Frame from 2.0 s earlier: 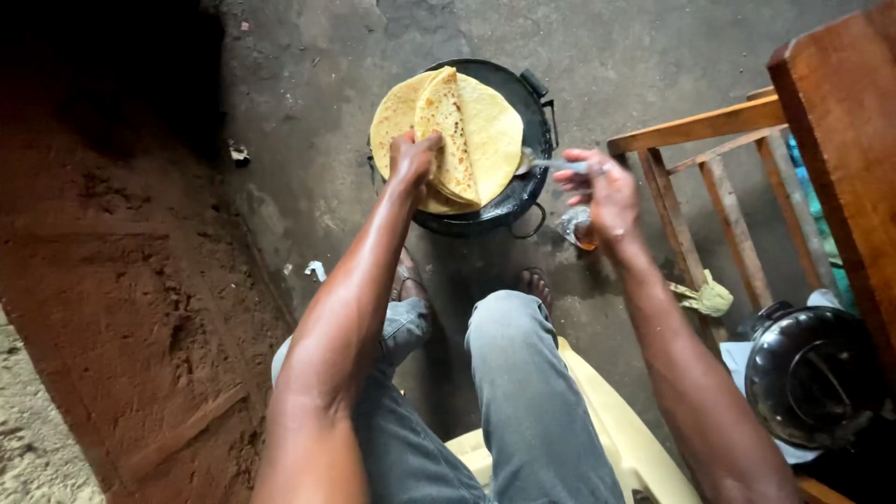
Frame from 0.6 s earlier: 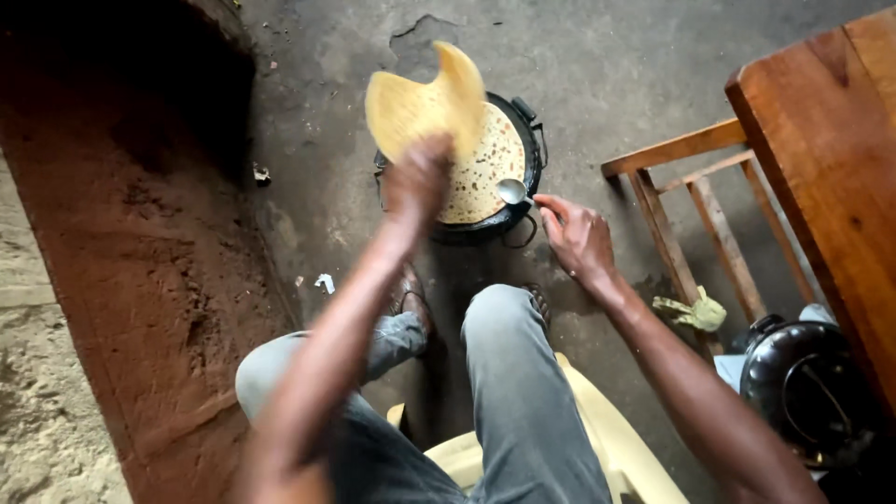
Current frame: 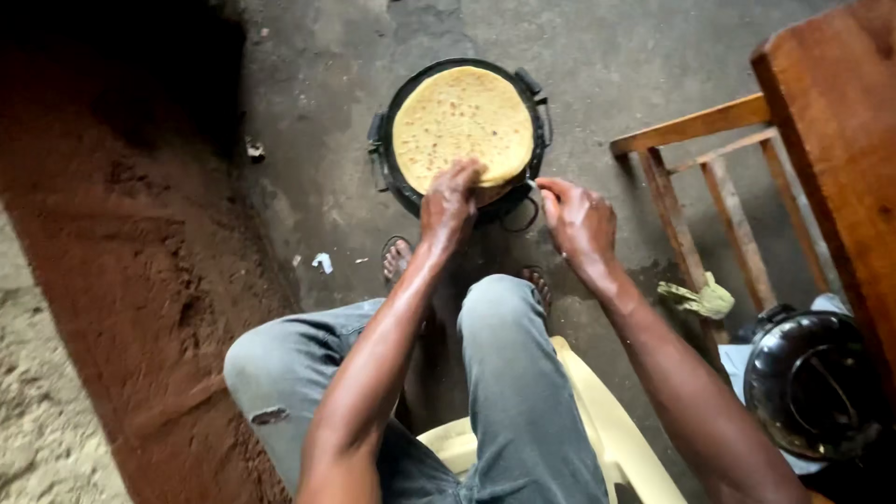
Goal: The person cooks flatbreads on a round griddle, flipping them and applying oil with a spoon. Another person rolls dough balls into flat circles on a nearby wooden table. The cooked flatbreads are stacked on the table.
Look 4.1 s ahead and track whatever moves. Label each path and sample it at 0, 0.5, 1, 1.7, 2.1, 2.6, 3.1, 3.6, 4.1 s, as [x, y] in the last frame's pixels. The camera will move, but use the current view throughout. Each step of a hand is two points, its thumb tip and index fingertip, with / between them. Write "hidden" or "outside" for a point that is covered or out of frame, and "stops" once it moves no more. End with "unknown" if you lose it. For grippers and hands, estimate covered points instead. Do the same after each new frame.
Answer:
stack of round flatbreads: [462, 130] [463, 139] [460, 156] [431, 153] [432, 149] [438, 152] [440, 149] [450, 158] [457, 164]
metal spoon: [531, 183] [597, 150] [562, 124] [476, 154] [642, 265] hidden hidden hidden [712, 159]
oil bottle with red cap: [603, 231] [603, 231] [603, 231] [603, 231] [603, 231] [593, 240] [616, 216] [584, 202] [570, 181]
left hand: [475, 185]/[490, 169] [456, 130]/[446, 97] [492, 139]/[470, 119] [436, 109]/[429, 134] [434, 140]/[440, 150] [447, 154]/[440, 151] [449, 154]/[447, 148] [490, 155]/[480, 144] [501, 156]/[494, 153]
right hand: [547, 195]/[539, 186] [610, 179]/[594, 173] [587, 142]/[571, 132] [506, 168]/[486, 161] [682, 201]/[650, 224] [574, 261]/[608, 233] [597, 224]/[620, 211] [586, 230]/[612, 194] [597, 204]/[621, 179]

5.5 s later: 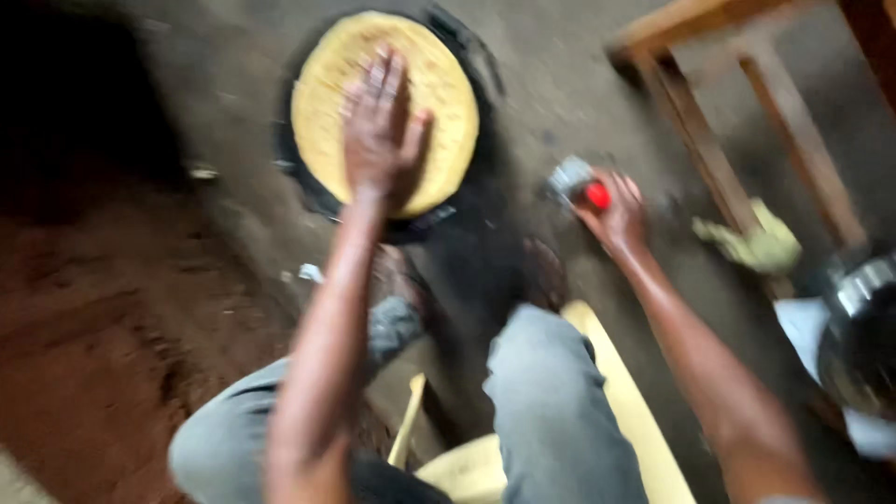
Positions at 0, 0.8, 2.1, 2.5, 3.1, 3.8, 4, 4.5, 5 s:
stack of round flatbreads: [384, 112] [366, 84] hidden [420, 95] [336, 157] [429, 119] [433, 107] [426, 100] [425, 98]
metal spoon: hidden [696, 277] hidden hidden hidden [424, 7] outside outside outside
oil bottle with red cap: [588, 192] [581, 172] stops
left hand: [426, 111]/[399, 58] [428, 74]/[405, 32] unknown
right hand: [574, 209]/[589, 178] [619, 259]/[643, 225] [740, 322]/[789, 298] [772, 314]/[745, 294] [448, 115]/[471, 143] [381, 127]/[395, 63] [411, 125]/[389, 81] [397, 91]/[390, 38] [385, 111]/[386, 53]

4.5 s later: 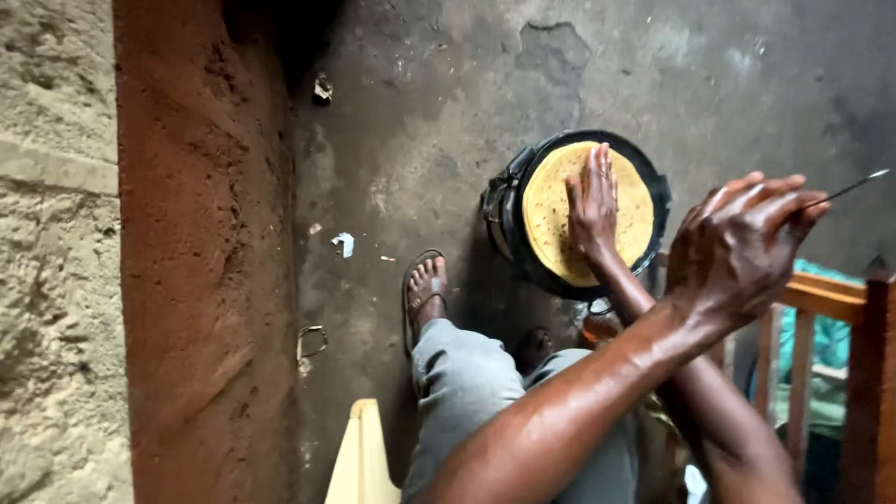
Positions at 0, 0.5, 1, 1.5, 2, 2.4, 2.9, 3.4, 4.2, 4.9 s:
stack of round flatbreads: [587, 211] [591, 211] [591, 211] [602, 218] [601, 208] [597, 209] [594, 209] [594, 209] [545, 176] [573, 196]
metal spoon: [840, 193] [860, 227] [851, 221] [840, 223] [853, 232] [827, 237] [783, 226] [744, 217] [679, 249] [627, 230]
left hand: [819, 216]/[823, 203] [827, 239]/[838, 222] [838, 248]/[829, 237] [818, 247]/[821, 239] [823, 245]/[829, 234] [814, 245]/[825, 226] [776, 177]/[771, 169] [682, 227]/[679, 230] [571, 205]/[586, 164] [577, 143]/[551, 147]
right hand: [564, 187]/[587, 150] [542, 192]/[572, 155] [538, 211]/[557, 163] [552, 219]/[564, 174] [568, 195]/[593, 160] [567, 195]/[587, 161] [669, 219]/[687, 188] [710, 204]/[699, 195] [711, 252]/[677, 241] [654, 239]/[630, 225]

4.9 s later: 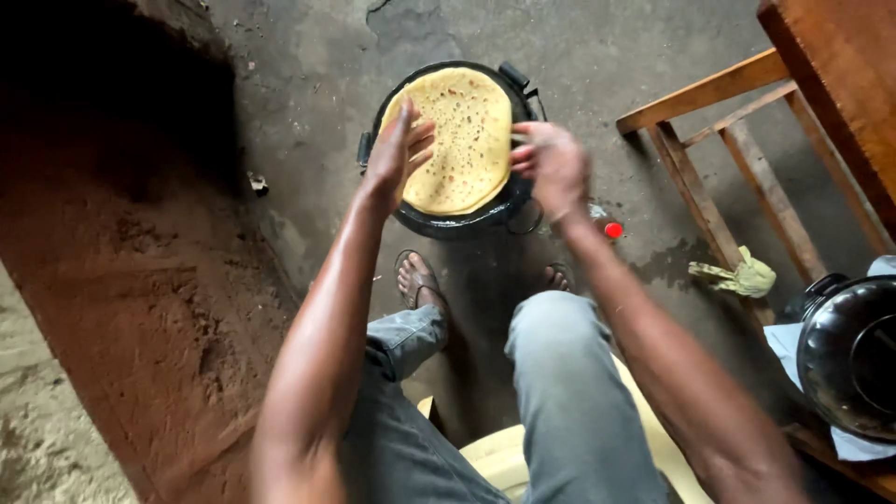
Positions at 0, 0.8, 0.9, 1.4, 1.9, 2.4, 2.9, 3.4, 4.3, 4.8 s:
stack of round flatbreads: [448, 141] [444, 136] [446, 134] [438, 148] [441, 148] [413, 165] [451, 159] [443, 153] [454, 162] [534, 190]
metal spoon: [515, 139] [561, 138] [592, 157] [631, 226] [554, 135] [458, 165] [545, 173] [552, 170] [552, 203] [552, 231]
left hand: [404, 99]/[417, 109] [479, 124]/[451, 107] [476, 128]/[467, 107] [481, 122]/[455, 94] [462, 125]/[439, 105] [388, 126]/[398, 144] [483, 139]/[448, 133] [479, 167]/[480, 132] [444, 137]/[431, 116] [565, 128]/[556, 108]
right hand: [542, 132]/[519, 131] [599, 152]/[577, 145] [635, 173]/[612, 162] [671, 238]/[651, 223] [590, 132]/[569, 133] [499, 160]/[476, 164] [576, 162]/[552, 162] [600, 162]/[576, 162] [525, 152]/[506, 154] [479, 279]/[481, 282]

